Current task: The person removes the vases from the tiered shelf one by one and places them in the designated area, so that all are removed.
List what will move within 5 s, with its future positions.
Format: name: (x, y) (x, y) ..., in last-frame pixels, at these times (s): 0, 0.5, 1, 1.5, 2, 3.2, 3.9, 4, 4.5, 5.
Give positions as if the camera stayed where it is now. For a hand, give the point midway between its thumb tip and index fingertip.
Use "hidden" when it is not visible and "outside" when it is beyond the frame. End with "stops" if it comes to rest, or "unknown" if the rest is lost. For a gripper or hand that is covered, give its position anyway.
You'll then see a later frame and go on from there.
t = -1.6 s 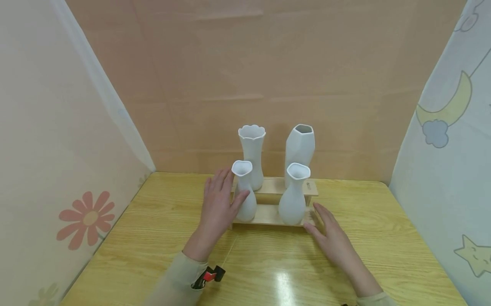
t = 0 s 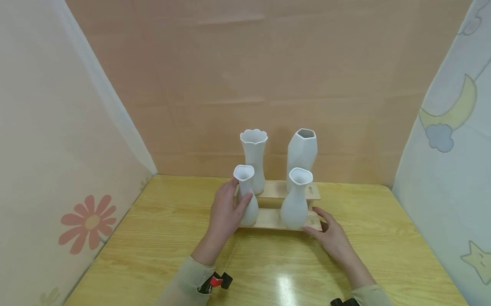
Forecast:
small white narrow-necked vase: (247, 197) (247, 197) (247, 197) (246, 198) (235, 193) (208, 177) (208, 178) (208, 179) (208, 181) (209, 183)
left hand: (250, 187) (250, 187) (250, 189) (249, 188) (237, 182) (208, 168) stops

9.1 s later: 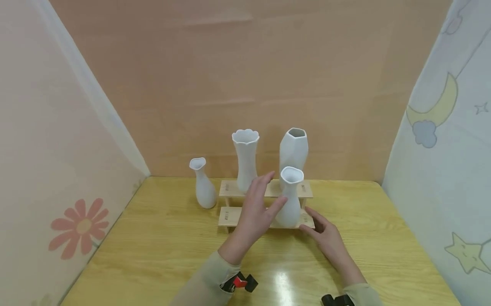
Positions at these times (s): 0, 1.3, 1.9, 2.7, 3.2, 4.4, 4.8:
small white bulbous vase: (289, 199) (291, 199) (290, 200) (283, 197) (263, 197) (211, 195) (197, 192)
left hand: (285, 186) (298, 192) (296, 192) (288, 193) (268, 193) (211, 188) (197, 188)

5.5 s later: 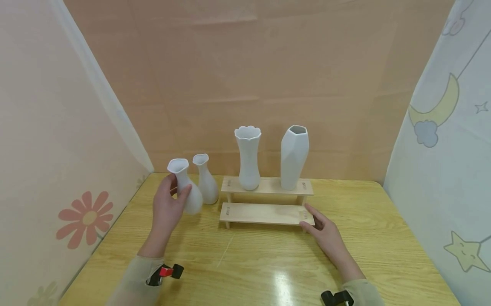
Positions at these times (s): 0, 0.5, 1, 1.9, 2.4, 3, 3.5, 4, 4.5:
left hand: (185, 181) (179, 178) (180, 175) (184, 174) (183, 172) (183, 171) (178, 172) (174, 166) (196, 158)

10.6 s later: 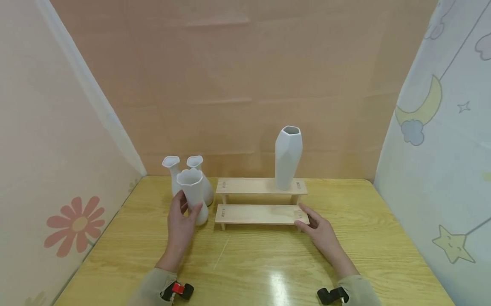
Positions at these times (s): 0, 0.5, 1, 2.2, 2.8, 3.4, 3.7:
left hand: (195, 197) (195, 198) (196, 198) (182, 190) (190, 177) (234, 170) (252, 167)

